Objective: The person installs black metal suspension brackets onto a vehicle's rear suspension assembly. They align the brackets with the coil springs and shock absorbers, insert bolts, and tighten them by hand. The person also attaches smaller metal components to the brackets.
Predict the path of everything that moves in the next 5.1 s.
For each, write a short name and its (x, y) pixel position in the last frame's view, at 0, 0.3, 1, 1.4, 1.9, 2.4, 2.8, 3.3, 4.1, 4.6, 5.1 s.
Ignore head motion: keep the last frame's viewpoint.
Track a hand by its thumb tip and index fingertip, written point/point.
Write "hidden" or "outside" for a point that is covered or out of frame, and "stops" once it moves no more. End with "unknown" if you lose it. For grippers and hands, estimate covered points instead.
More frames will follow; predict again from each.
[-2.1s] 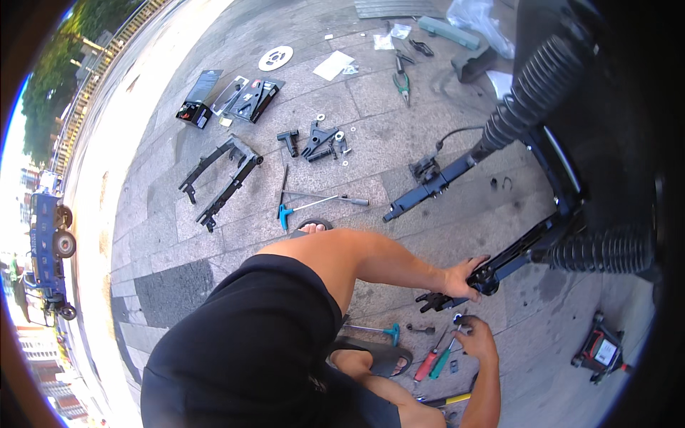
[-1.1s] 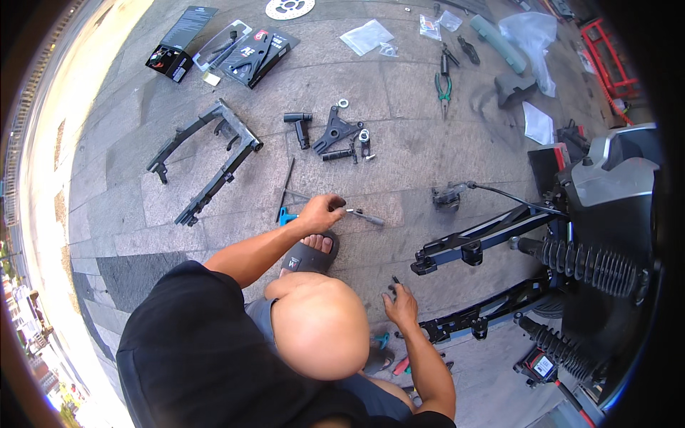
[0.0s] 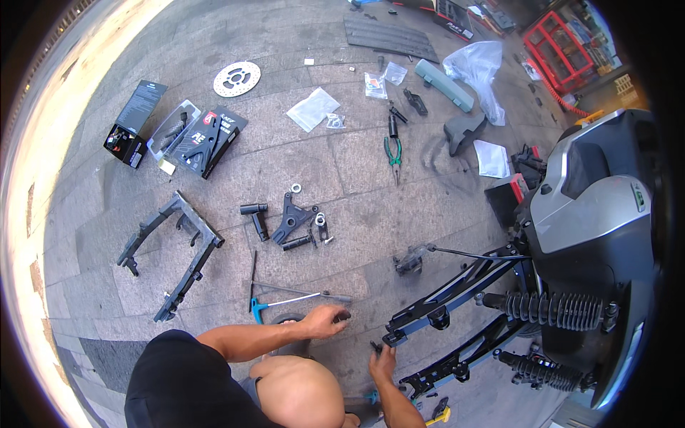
black metal swingarm: (479, 345) (479, 345) (479, 345) (471, 344) (481, 351) (455, 367) (478, 353) (480, 354) (458, 367) (455, 374) (481, 360)
black coil shock absorber: (544, 370) (544, 370) (544, 370) (540, 367) (533, 394) (523, 389) (522, 370) (522, 373) (521, 385) (523, 395) (520, 384)
black flange bolt: (376, 347) (375, 346) (449, 391) (462, 383) (480, 372) (491, 362) (463, 373) (465, 374) (489, 371) (485, 376) (468, 378)
left hand: (346, 325)/(347, 316) (345, 322)/(346, 313) (451, 375)/(462, 342) (449, 374)/(458, 333) (458, 383)/(468, 352) (455, 381)/(466, 348) (455, 375)/(463, 342) (454, 379)/(466, 345) (459, 378)/(462, 348) (462, 379)/(468, 352) (461, 373)/(473, 353)
right hand: (372, 354)/(383, 345) (370, 353)/(379, 348) (451, 395)/(449, 389) (512, 347)/(510, 337) (500, 370)/(495, 358) (490, 371)/(489, 363) (459, 380)/(464, 371) (464, 379)/(466, 375) (497, 377)/(492, 367) (492, 381)/(491, 372) (464, 383)/(472, 377)

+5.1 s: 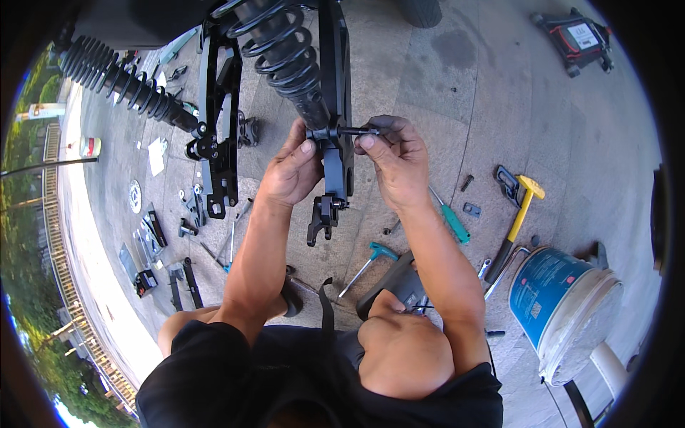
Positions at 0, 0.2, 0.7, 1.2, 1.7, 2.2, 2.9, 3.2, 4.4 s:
black metal swingarm: (338, 96) (338, 94) (338, 97) (338, 148) (335, 140) (338, 104) (336, 98) (339, 138) (326, 74)
black coil shock absorber: (280, 48) (265, 46) (279, 56) (300, 73) (320, 91) (283, 63) (244, 53) (301, 50) outside
black flange bolt: (358, 131) (352, 130) (353, 130) (357, 126) (361, 122) (351, 130) (348, 132) (404, 130) hidden
left hand: (309, 144)/(318, 108) (309, 146)/(313, 110) (314, 143)/(315, 108) (316, 131)/(319, 100) (320, 137)/(324, 107) (313, 142)/(317, 106) (306, 142)/(313, 109) (320, 141)/(324, 113) (358, 138)/(363, 109)
right hand: (363, 142)/(370, 122) (356, 142)/(365, 121) (360, 139)/(364, 122) (370, 127)/(375, 112) (368, 132)/(373, 115) (360, 138)/(366, 124) (357, 140)/(361, 123) (421, 108)/(410, 99) (188, 134)/(209, 121)

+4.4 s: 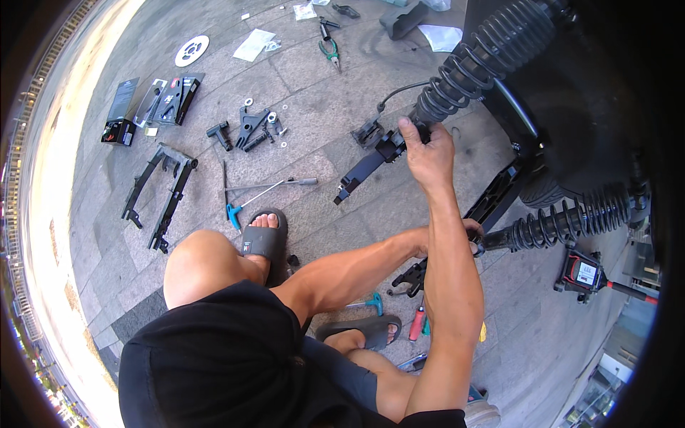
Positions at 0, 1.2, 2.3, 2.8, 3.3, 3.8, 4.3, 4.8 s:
black metal swingarm: (492, 203) (460, 244) (463, 238) (494, 212) (489, 206) (483, 214) stops
black coil shock absorber: (567, 219) (538, 192) (511, 176) (558, 198) (563, 229) (571, 247) (570, 247) (562, 229)
black coil shock absorber: (482, 62) (493, 87) stops
black flange bolt: hidden (482, 264) (473, 243) (477, 252) (484, 262) (482, 261) stops
left hand: (475, 255)/(484, 238) (469, 250)/(476, 226) (461, 239)/(469, 213) (472, 251)/(479, 227) (474, 258)/(488, 235) (472, 266)/(488, 242) (475, 266)/(491, 241) (471, 253)/(480, 230)
right hand: (398, 120)/(406, 125) (484, 273)/(491, 265) (470, 251)/(478, 239) (479, 255)/(479, 250) (485, 265)/(486, 258) (498, 274)/(496, 265) (497, 276)/(487, 273) (486, 258)/(467, 262)

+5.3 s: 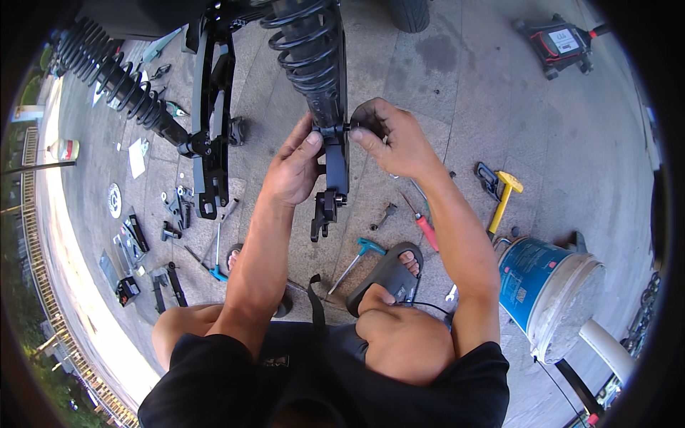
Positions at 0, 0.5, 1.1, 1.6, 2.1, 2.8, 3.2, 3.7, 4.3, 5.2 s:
black metal swingarm: (337, 128) (333, 95) (333, 93) (336, 134) (338, 89) (343, 88) (352, 95) (352, 100) (353, 102) (341, 92)
black coil shock absorber: (308, 48) (280, 40) (295, 54) (315, 54) (358, 6) outside (486, 3) (488, 2) outside (459, 7)
left hand: (316, 132)/(318, 110) (307, 131)/(315, 108) (309, 130)/(315, 106) (317, 129)/(319, 112) (335, 133)/(336, 106) (361, 141)/(357, 109) (372, 146)/(364, 111) (369, 148)/(364, 113) (369, 149)/(363, 114) (357, 148)/(347, 115)
right hand: (352, 131)/(355, 125) (346, 138)/(347, 119) (339, 133)/(350, 122) (344, 119)/(354, 125) (364, 111)/(362, 123) (421, 112)/(429, 114) (432, 111)/(434, 127) (428, 121)/(427, 123) (424, 134)/(423, 124) (424, 110)/(412, 120)

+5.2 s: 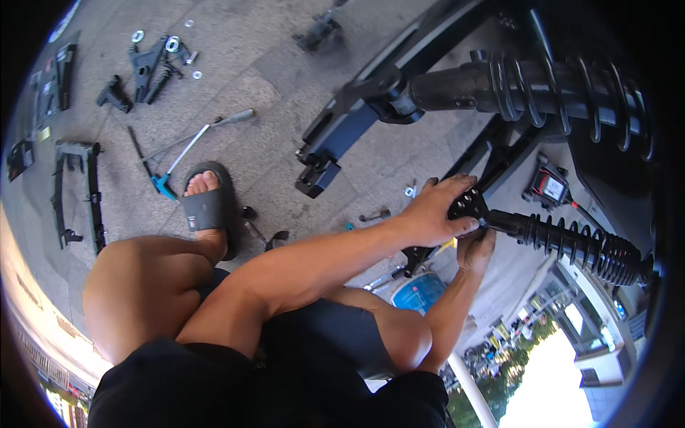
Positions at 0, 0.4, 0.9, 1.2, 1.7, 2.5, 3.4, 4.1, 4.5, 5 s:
black metal swingarm: (484, 166) (469, 178) (469, 178) (469, 178) (469, 178) (469, 178) (473, 173) (468, 179) (466, 177) (472, 176)
black coil shock absorber: (567, 241) (581, 248) stops
black coil shock absorber: (535, 91) (535, 91) (535, 91) (535, 91) (535, 91) (535, 91) (583, 87) (588, 112) (588, 116) (583, 107)
black flange bolt: (431, 213) (431, 213) (431, 213) (431, 213) (431, 213) (327, 227) (373, 63) (389, 83) (399, 80) (393, 83)
left hand: (469, 228)/(472, 184) (254, 212)/(237, 201) (237, 140)/(234, 124) (245, 217)/(253, 207) (244, 196)/(259, 187) (329, 230)/(322, 226) (362, 62)/(358, 43) (364, 72)/(362, 53) (379, 80)/(380, 58) (380, 84)/(389, 70)
right hand: (498, 224)/(476, 201) (495, 207)/(478, 187) (496, 228)/(475, 218) (460, 229)/(448, 222) (397, 227)/(401, 224) (325, 237)/(333, 216) (416, 113)/(427, 77) (378, 101)/(430, 86) (380, 104)/(429, 85) (392, 112)/(422, 87)

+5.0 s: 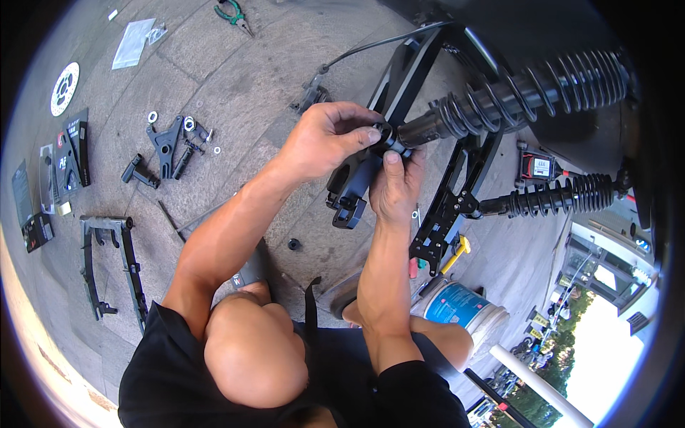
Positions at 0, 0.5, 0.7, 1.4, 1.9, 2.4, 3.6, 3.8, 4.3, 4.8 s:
black metal swingarm: (458, 182) (465, 174) (463, 174) (460, 179) (446, 207) (444, 205) (448, 195) stops
black coil shock absorber: (514, 98) (431, 69) (405, 60) outside outside outside outside outside outside hidden
black flange bolt: (379, 128) (349, 117) (349, 117) (379, 130) (428, 163) hidden hidden hidden hidden hidden
left hand: (375, 136)/(378, 123) (359, 127)/(355, 119) (359, 124)/(358, 108) (334, 104)/(332, 106) (322, 97)/(326, 97) (331, 87)/(324, 95) (305, 71)/(307, 87) (299, 74)/(297, 88) (319, 104)/(306, 98) (243, 82)/(230, 75)
right hand: (388, 153)/(403, 128) (372, 144)/(389, 119) (363, 139)/(381, 117) (356, 136)/(380, 113) (354, 136)/(378, 115) (352, 134)/(375, 111) (370, 317)/(360, 294) (443, 263)/(442, 256) (429, 219)/(428, 212) (450, 273)/(449, 268)

